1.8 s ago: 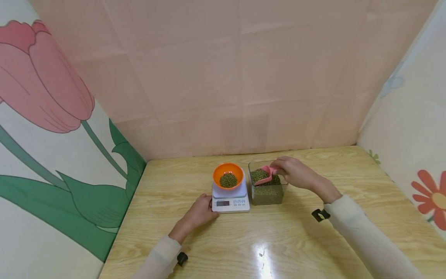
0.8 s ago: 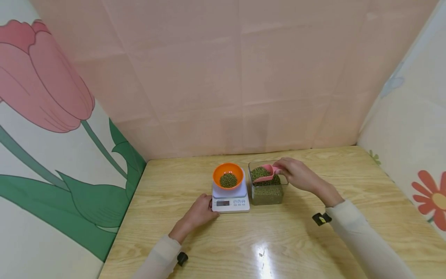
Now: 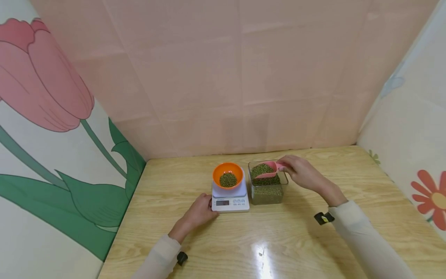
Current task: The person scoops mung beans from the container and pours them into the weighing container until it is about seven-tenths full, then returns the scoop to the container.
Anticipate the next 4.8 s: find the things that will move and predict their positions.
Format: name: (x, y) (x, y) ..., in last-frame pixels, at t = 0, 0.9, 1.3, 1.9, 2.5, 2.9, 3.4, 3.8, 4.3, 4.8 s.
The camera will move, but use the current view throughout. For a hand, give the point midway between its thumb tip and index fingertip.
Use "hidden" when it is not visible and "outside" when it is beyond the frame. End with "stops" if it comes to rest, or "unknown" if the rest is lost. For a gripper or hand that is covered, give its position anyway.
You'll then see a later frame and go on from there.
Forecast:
pink plastic scoop: (268, 170) (269, 166) (268, 165) (259, 163) (251, 163) (248, 163) stops
right hand: (287, 166) (289, 164) (289, 162) (279, 161) (270, 161) (266, 161) (264, 161) stops

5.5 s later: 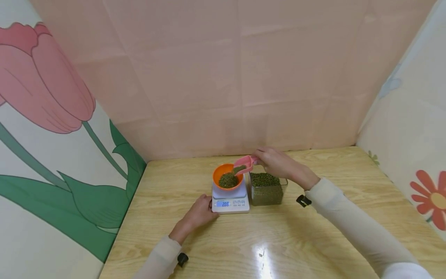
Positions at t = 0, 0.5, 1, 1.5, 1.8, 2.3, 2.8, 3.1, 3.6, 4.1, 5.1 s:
pink plastic scoop: (245, 164) (245, 164) (245, 164) (247, 163) (248, 163) (253, 161) (258, 161) (261, 161) (266, 163) (270, 167) (270, 174)
right hand: (261, 162) (262, 162) (264, 161) (265, 160) (267, 159) (272, 158) (277, 158) (280, 158) (285, 160) (289, 163) (288, 171)

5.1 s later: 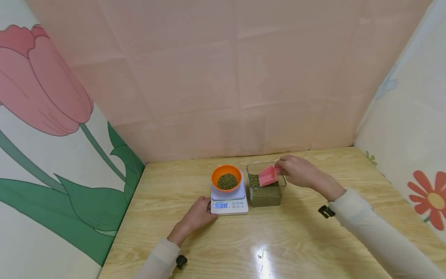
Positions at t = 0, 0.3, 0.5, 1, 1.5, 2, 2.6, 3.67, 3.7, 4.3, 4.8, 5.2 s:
right hand: (286, 172) (286, 172) (286, 172) (284, 174) (280, 174) (278, 174) (275, 174) (278, 171) (278, 171) (281, 169) (284, 167) (287, 166)

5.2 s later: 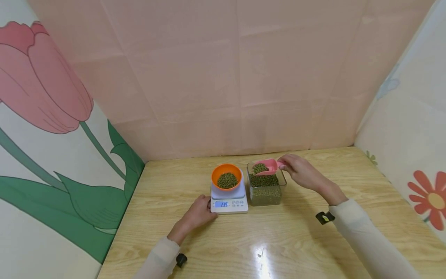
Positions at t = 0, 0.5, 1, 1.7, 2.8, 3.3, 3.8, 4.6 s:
pink plastic scoop: (268, 167) (268, 165) (265, 163) (254, 160) (246, 163) stops
right hand: (287, 165) (287, 164) (285, 161) (273, 159) (263, 161) (261, 162) stops

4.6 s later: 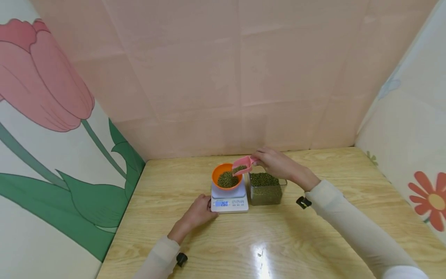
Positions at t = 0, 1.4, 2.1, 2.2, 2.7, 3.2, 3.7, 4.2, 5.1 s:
pink plastic scoop: (244, 164) (244, 166) (249, 164) (250, 164) (256, 163) (263, 163) (269, 166) (271, 171) (272, 175)
right hand: (261, 163) (261, 163) (267, 162) (268, 162) (275, 160) (282, 159) (288, 164) (289, 166) (290, 174)

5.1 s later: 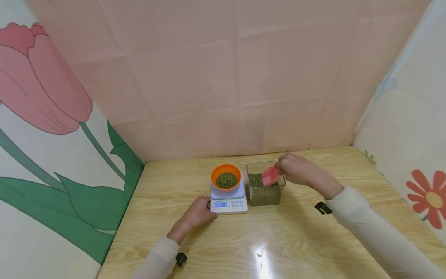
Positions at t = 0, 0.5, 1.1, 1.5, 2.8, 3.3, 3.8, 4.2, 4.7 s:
pink plastic scoop: (271, 175) (269, 176) (266, 177) (265, 177) (262, 179) stops
right hand: (288, 174) (286, 174) (282, 175) (281, 176) (277, 178) (272, 179) stops

